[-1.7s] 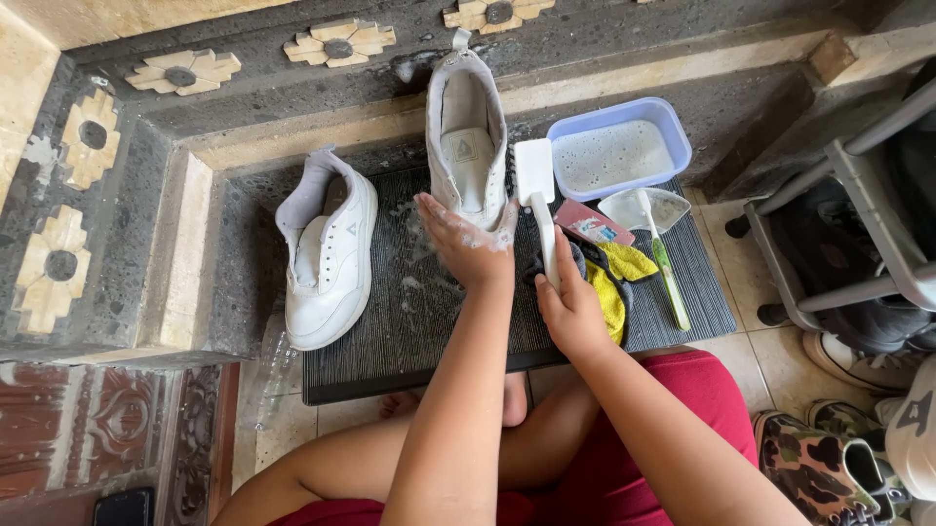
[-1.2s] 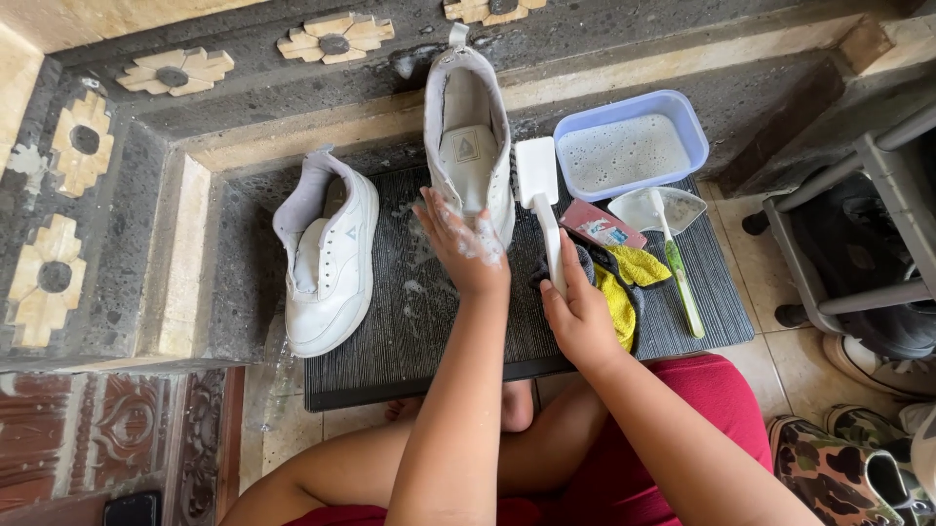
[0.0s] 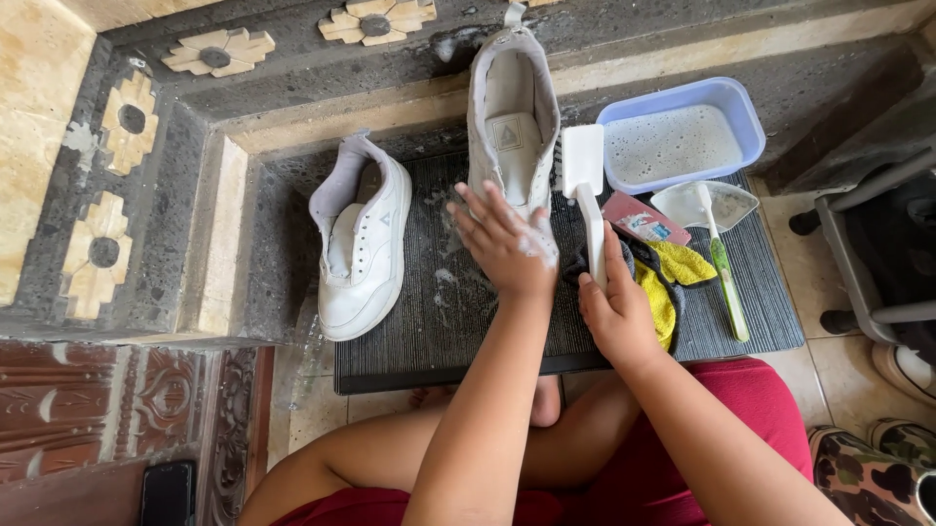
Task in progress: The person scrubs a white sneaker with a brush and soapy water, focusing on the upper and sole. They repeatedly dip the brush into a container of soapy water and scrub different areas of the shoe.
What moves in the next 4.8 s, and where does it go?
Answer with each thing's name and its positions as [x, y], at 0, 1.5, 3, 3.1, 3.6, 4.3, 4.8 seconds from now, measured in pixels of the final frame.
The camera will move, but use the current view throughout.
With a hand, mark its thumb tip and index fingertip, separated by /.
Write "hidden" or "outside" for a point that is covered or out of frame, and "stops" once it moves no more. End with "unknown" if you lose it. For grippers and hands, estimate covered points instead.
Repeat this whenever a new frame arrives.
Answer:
white sneaker: [513, 134] [483, 143] [508, 159] [511, 159] [495, 148] [499, 145] [504, 144]
white scrub brush: [588, 202] [601, 203] [608, 200] [609, 200] [588, 192] [593, 188] [596, 188]
left hand: [541, 210]/[485, 182] [567, 194]/[555, 158] [490, 205]/[463, 181] [493, 210]/[461, 178] [521, 223]/[458, 203] [538, 255]/[452, 203] [526, 264]/[456, 196]

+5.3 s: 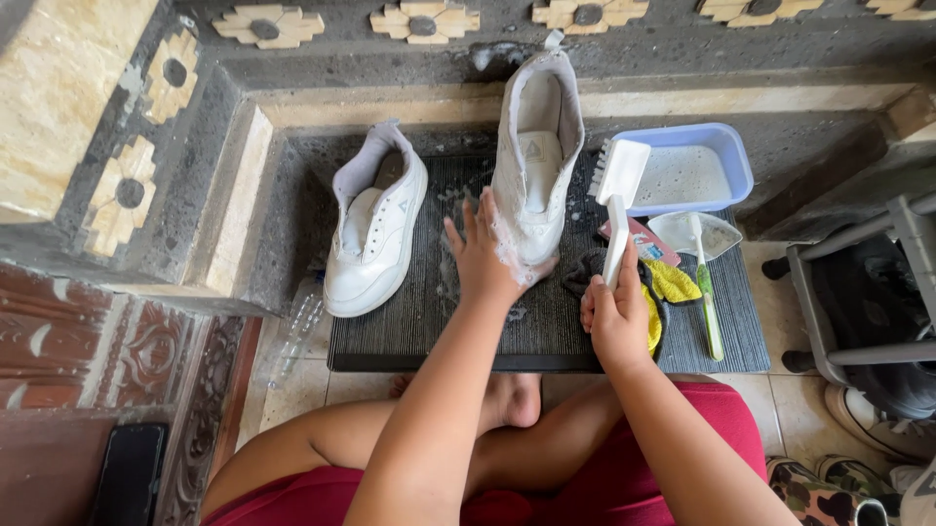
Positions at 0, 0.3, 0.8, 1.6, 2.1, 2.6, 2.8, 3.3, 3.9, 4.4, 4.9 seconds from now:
white sneaker: [537, 158] [537, 148] [536, 140] [510, 123] [506, 120] [522, 111] [521, 110] [515, 116] [501, 120] stops
white scrub brush: [617, 210] [614, 211] [615, 209] [617, 207] [619, 208] [618, 206] [616, 205] [614, 203] [676, 171] [647, 193] [652, 189]
left hand: [564, 259]/[487, 190] [567, 226]/[481, 188] [539, 203]/[474, 192] [523, 197]/[467, 176] [544, 215]/[469, 167] [542, 195]/[473, 157] [553, 178]/[465, 148] [519, 187]/[469, 159] [633, 193]/[615, 150] [622, 200]/[605, 165] [611, 188]/[590, 162]
right hand: [601, 280]/[628, 237] [597, 280]/[624, 238] [598, 279]/[623, 237] [600, 280]/[627, 237] [601, 279]/[628, 238] [600, 276]/[626, 236] [600, 275]/[627, 234] [598, 273]/[624, 233] [677, 222]/[682, 178] [658, 225]/[655, 195] [672, 219]/[663, 199]

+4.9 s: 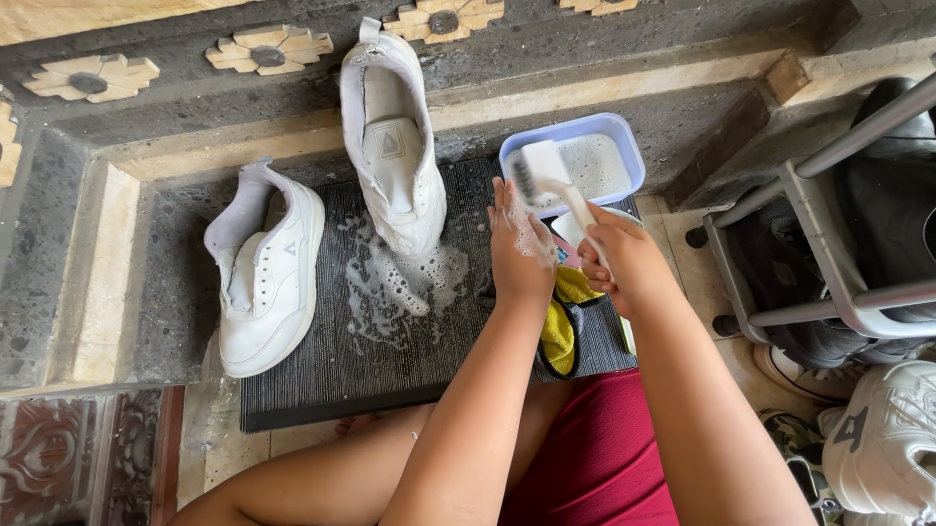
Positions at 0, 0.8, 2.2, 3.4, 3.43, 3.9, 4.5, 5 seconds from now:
white sneaker: [392, 146] [392, 146] [392, 146] [424, 157] [422, 153] [418, 155] [406, 147] [406, 145]
white scrub brush: [570, 197] [586, 193] [617, 195] [463, 297] [459, 294] [453, 310] [449, 292] [402, 255]
left hand: [527, 204]/[502, 177] [529, 204]/[494, 184] [526, 208]/[498, 192] [442, 271]/[386, 237] [443, 269]/[385, 235] [442, 286]/[383, 231] [423, 270]/[375, 230] [399, 275]/[376, 226]
right hand: [593, 229]/[585, 205] [603, 231]/[595, 206] [633, 230]/[617, 212] [452, 352]/[447, 351] [450, 352]/[448, 353] [457, 371]/[463, 371] [483, 348]/[496, 335] [431, 310]/[449, 305]

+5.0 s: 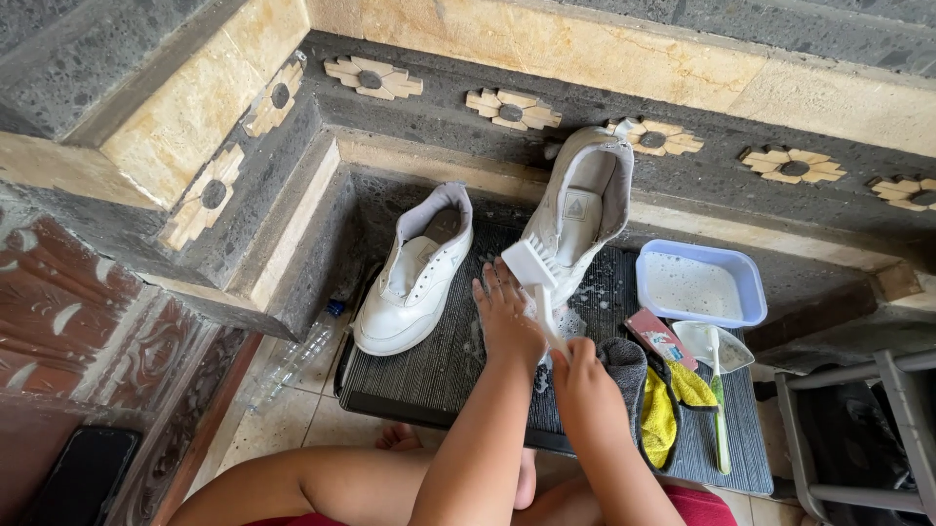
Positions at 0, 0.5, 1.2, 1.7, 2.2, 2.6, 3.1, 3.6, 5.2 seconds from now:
white sneaker: [579, 213] [577, 212] [575, 215] [585, 219] [558, 216] stops
white scrub brush: [543, 300] [530, 224] [549, 335] [648, 351] [718, 326] [735, 322] [734, 327] [653, 236] [587, 310]
left hand: [517, 316]/[513, 268] [521, 305]/[508, 265] [538, 311]/[513, 262] [559, 302]/[519, 260] [649, 310]/[640, 269] [654, 299]/[644, 285] [655, 291]/[669, 271] [572, 330]/[507, 249] [533, 320]/[509, 254]
right hand: [554, 357]/[568, 359] [530, 281]/[547, 273] [546, 412]/[554, 359] [647, 428]/[660, 383] [709, 373]/[716, 340] [741, 385]/[738, 333] [722, 364]/[735, 337] [650, 300]/[651, 261] [581, 383]/[607, 344]

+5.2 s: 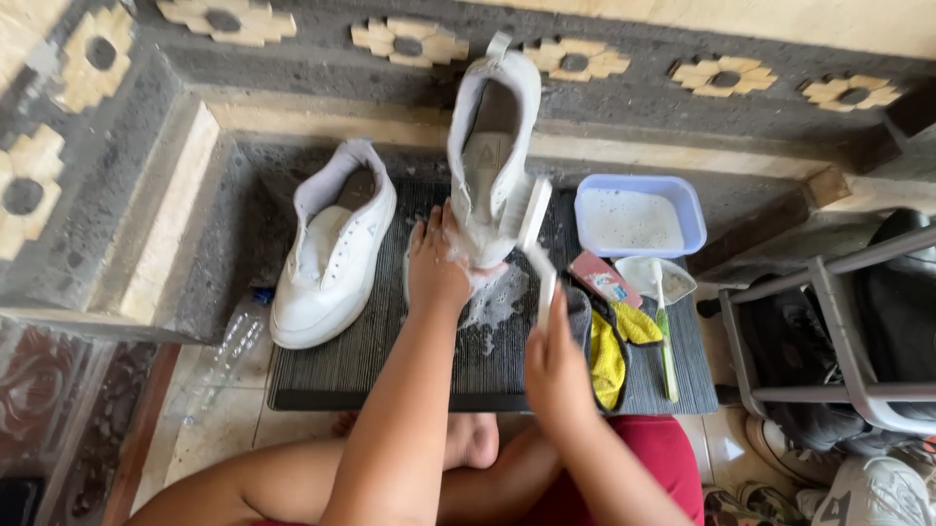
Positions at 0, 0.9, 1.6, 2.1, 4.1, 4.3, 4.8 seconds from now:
white sneaker: [491, 158] [496, 157] [508, 166] [510, 167] [502, 197] stops
white scrub brush: [538, 257] [554, 271] [512, 294] [524, 285] [670, 298] [655, 294] [673, 289]
left hand: [486, 273]/[451, 208] [477, 265]/[455, 209] [472, 273]/[454, 206] [475, 269]/[458, 207] [627, 323]/[626, 298] [630, 323]/[629, 302] [624, 306]/[623, 288]
right hand: [540, 332]/[562, 288] [557, 339]/[574, 297] [527, 375]/[525, 323] [550, 357]/[541, 314] [671, 386]/[672, 306] [640, 389]/[653, 324] [666, 387]/[670, 312]

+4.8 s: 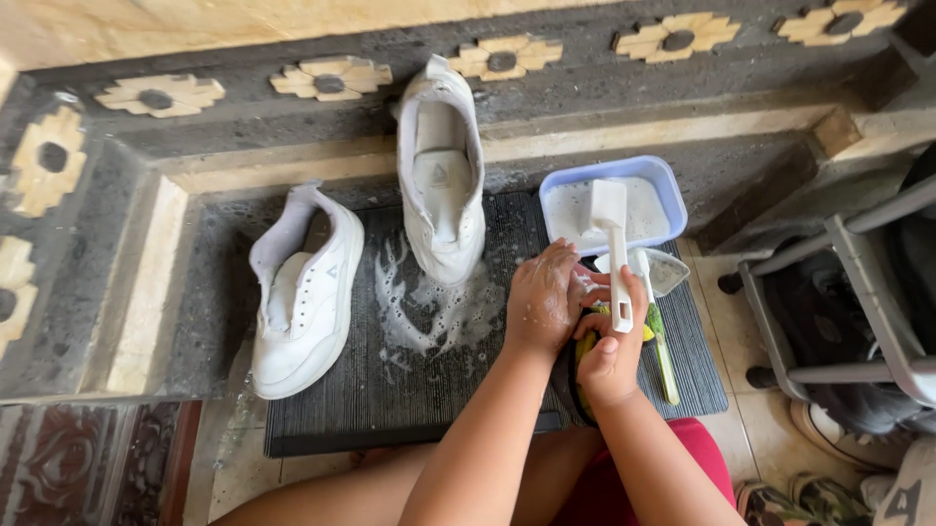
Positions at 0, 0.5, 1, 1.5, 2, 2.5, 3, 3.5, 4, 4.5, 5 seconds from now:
white sneaker: [442, 175] [442, 175] [442, 175] [442, 175] [464, 185] [461, 196] [507, 231] [517, 237] [521, 235] [482, 227] [454, 212]
white scrub brush: [617, 245] [598, 252] [614, 235] [633, 221] [656, 215] [629, 230] [672, 193] [553, 267] [540, 240] [532, 242] [539, 273]
left hand: [579, 271]/[576, 252] [563, 275]/[556, 254] [562, 274]/[552, 256] [532, 277]/[540, 261] [464, 120]/[431, 114] [448, 150]/[433, 147] [463, 259]/[454, 242] [459, 219]/[468, 208] [457, 231]/[469, 213] [427, 226]/[430, 208] [417, 252]/[409, 229]
right hand: [613, 345]/[625, 269] [595, 332]/[602, 273] [589, 333]/[599, 274] [569, 315]/[591, 280] [581, 316]/[602, 283] [587, 324]/[615, 290] [641, 344]/[669, 264] [598, 386]/[597, 317] [592, 356]/[586, 272] [572, 346]/[585, 290] [568, 371]/[565, 313]

